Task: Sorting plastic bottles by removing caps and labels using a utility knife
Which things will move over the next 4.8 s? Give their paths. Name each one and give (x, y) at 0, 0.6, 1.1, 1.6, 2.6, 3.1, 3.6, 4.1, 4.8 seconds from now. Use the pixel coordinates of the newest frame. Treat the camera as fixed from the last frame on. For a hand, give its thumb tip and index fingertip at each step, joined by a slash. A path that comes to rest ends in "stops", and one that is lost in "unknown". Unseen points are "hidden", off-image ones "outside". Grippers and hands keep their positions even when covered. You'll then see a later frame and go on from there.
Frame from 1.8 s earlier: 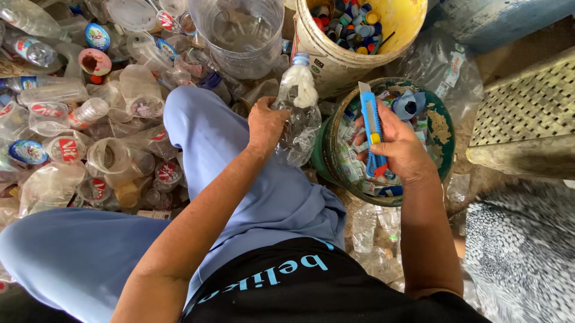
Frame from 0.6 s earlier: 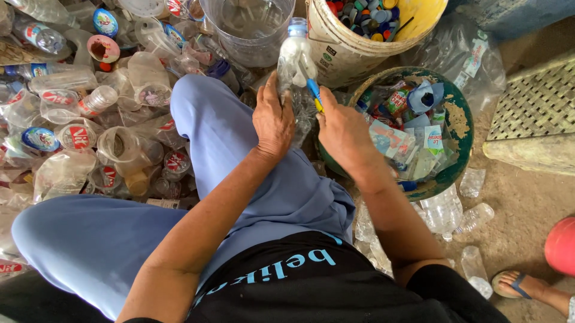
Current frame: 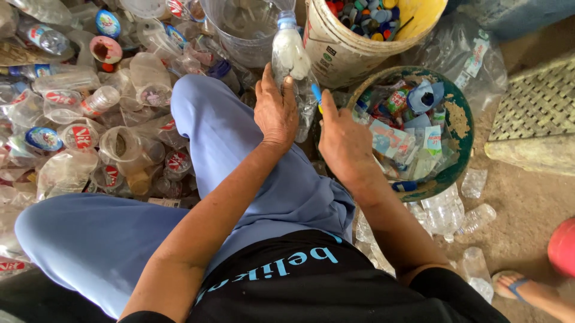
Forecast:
blue utility knife: (317, 95) (310, 94) (304, 81) (352, 87) (327, 93) (311, 105) (306, 114) (299, 104) (333, 101)
crumpled clear plastic bottle: (295, 76) (286, 72) (291, 69) (310, 71) (293, 76) (271, 73) (272, 80) (267, 84) (291, 89)
white tissue wad: (291, 54) (280, 51) (286, 49) (312, 47) (286, 41) (258, 50) (254, 58) (252, 63) (280, 70)
left hand: (289, 77)/(267, 63) (283, 82)/(257, 67) (287, 83)/(270, 69) (300, 79)/(281, 52) (253, 55)/(283, 57) (227, 20)/(244, 22) (218, 30)/(239, 34) (221, 39)/(237, 41) (263, 35)/(281, 44)
right hand: (326, 121)/(329, 93) (316, 123)/(320, 92) (319, 115)/(314, 78) (368, 104)/(350, 83) (335, 116)/(327, 82) (327, 132)/(319, 97) (321, 144)/(313, 108) (314, 130)/(305, 96) (346, 116)/(329, 92)

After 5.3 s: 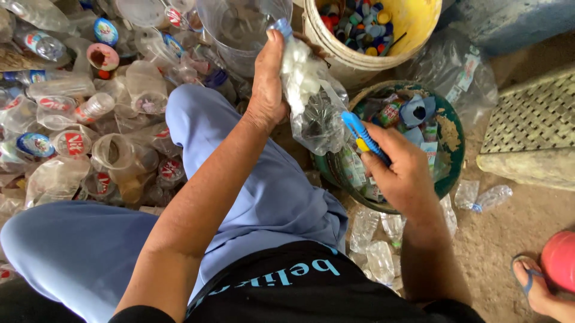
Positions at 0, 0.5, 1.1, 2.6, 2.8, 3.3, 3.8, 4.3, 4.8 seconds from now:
blue utility knife: (359, 133) (337, 136) (335, 139) (328, 138) (345, 147) (381, 135) (442, 170) (420, 162) (448, 136)
crumpled clear plastic bottle: (311, 90) (315, 84) (300, 78) (302, 99) (302, 96) (367, 96) (390, 90) (377, 86) (377, 92)
white tissue wad: (301, 71) (308, 63) (294, 65) (300, 98) (314, 101) (378, 100) (407, 141) stops
left hand: (268, 35)/(303, 45) (268, 34)/(310, 34) (238, 31)/(273, 16) (258, 52)/(289, 54) (259, 50)/(295, 48) (359, 45)/(377, 56) (379, 18)/(392, 28) (360, 23)/(352, 43) (340, 48)/(349, 57)
right hand: (366, 159)/(360, 128) (341, 139)/(329, 123) (342, 151)/(328, 133) (336, 162)/(335, 131) (354, 168)/(352, 139) (385, 161)/(390, 130) (442, 194)/(449, 179) (423, 185)/(431, 162) (419, 145)/(429, 135)

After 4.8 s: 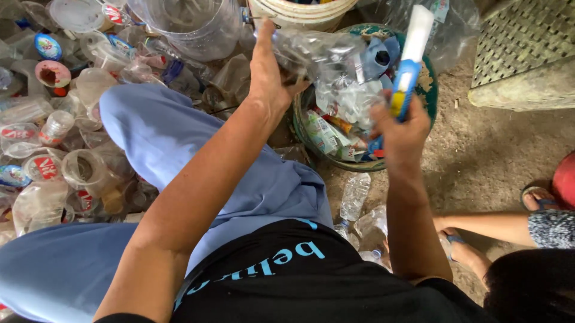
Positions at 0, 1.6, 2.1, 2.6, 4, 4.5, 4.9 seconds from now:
blue utility knife: (402, 90) outside outside outside (8, 46) (119, 45) (100, 54)
crumpled clear plastic bottle: (322, 61) outside hidden hidden hidden hidden hidden
clear Le Minerale bottle: hidden hidden hidden hidden outside (61, 83) (97, 89)
light blue bottle cap: hidden hidden hidden hidden outside (71, 67) (62, 36)
Le Minerale label: hidden hidden hidden hidden outside (6, 65) (58, 101)
left hand: (267, 24)/(286, 30) outside unknown
right hand: (375, 106)/(385, 94) outside outside outside outside (100, 71)/(101, 54) (106, 72)/(117, 48)

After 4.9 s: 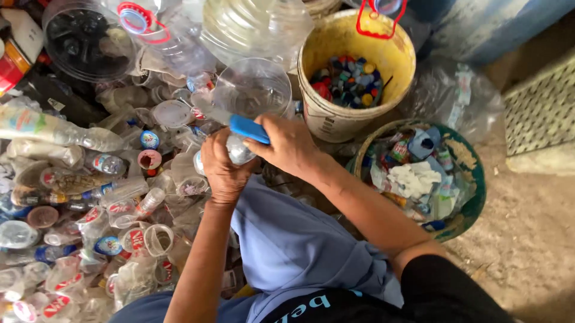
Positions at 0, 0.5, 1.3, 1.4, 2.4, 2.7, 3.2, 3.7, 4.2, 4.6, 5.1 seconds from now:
blue utility knife: (246, 128) (250, 67) (362, 107) (343, 104) (324, 95) (334, 118) (335, 138) (413, 161) (349, 153) (390, 130) (410, 116)
clear Le Minerale bottle: (229, 153) (250, 124) (322, 116) (310, 107) (301, 100) (292, 101) (305, 110) (332, 111) (325, 127) (326, 131) (338, 132)
light blue bottle cap: (225, 118) (245, 82) hidden hidden hidden hidden hidden hidden hidden hidden hidden
Le Minerale label: (203, 162) (250, 148) (318, 115) (299, 104) (281, 99) (289, 113) (313, 141) (340, 148) (319, 165) (326, 164) (380, 127)
left hand: (262, 151)/(229, 131) (264, 129)/(248, 83) (298, 91)/(308, 95) (284, 92)/(300, 93) (275, 88)/(291, 87) (268, 86)/(279, 81) (300, 94)/(293, 85) (316, 85)/(320, 74) (305, 96)/(322, 93) (300, 99)/(327, 96) (304, 106)/(338, 101)
right hand: (247, 141)/(258, 124) (254, 79)/(244, 69) (345, 125)/(345, 108) (326, 124)/(331, 99) (311, 117)/(313, 90) (332, 131)/(329, 114) (338, 150)/(339, 127) (392, 176)/(398, 155) (340, 167)/(340, 154) (363, 151)/(368, 137) (394, 125)/(402, 122)

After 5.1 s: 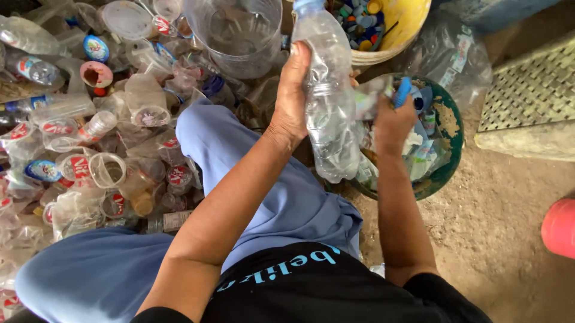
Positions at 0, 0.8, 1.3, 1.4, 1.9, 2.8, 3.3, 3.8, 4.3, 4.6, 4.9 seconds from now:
blue utility knife: (402, 92) (238, 163) outside outside outside outside outside (55, 69) (205, 96) (197, 120) (213, 139)
clear Le Minerale bottle: (327, 92) (171, 144) outside outside outside hidden hidden hidden hidden hidden hidden
Le Minerale label: (371, 97) (408, 172) stops
clear Le Minerale bottle: hidden hidden hidden hidden hidden hidden outside outside (80, 139) (152, 169) (198, 181)
light blue bottle cap: hidden hidden hidden hidden hidden hidden hidden outside (112, 90) (194, 63) (257, 43)
Le Minerale label: hidden hidden hidden hidden hidden hidden hidden (37, 90) (94, 151) (139, 200) (154, 189)
left hand: (292, 47)/(335, 51) (126, 131)/(132, 120) outside outside outside outside (10, 178)/(13, 170) outside/(11, 155) (166, 136)/(114, 124) (197, 163)/(153, 142) (214, 195)/(189, 156)
right hand: (383, 99)/(391, 97) (224, 205)/(219, 145) outside outside outside outside outside (22, 80)/(48, 72) (193, 121)/(192, 102) (187, 134)/(198, 117) (217, 152)/(214, 135)

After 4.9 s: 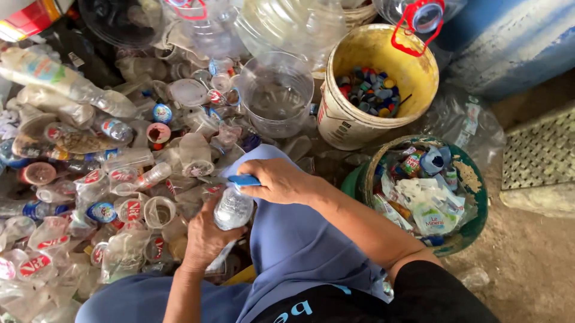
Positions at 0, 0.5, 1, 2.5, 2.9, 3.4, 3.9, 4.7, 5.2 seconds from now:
blue utility knife: (243, 180) (390, 63) (272, 173) hidden (397, 148) (391, 137) (438, 168) outside outside
clear Le Minerale bottle: (230, 215) (195, 182) (219, 153) (341, 169) (353, 183) (366, 201) (310, 154) outside outside
light blue bottle cap: (281, 102) (374, 69) hidden hidden hidden hidden hidden hidden hidden
Le Minerale label: (190, 226) (218, 204) (248, 182) (359, 210) (372, 148) (373, 148) (411, 170) hidden hidden
left hand: (241, 233)/(221, 196) (177, 182)/(204, 163) (210, 149)/(204, 128) (335, 192)/(334, 132) (316, 136)/(314, 135) (371, 211)/(359, 194) (255, 126)/(256, 123) outside unknown
right hand: (246, 192)/(244, 177) (372, 74)/(390, 57) (274, 184)/(263, 158) (353, 169)/(354, 164) (378, 153)/(384, 155) (383, 141)/(388, 144) (434, 175)/(450, 171) outside outside

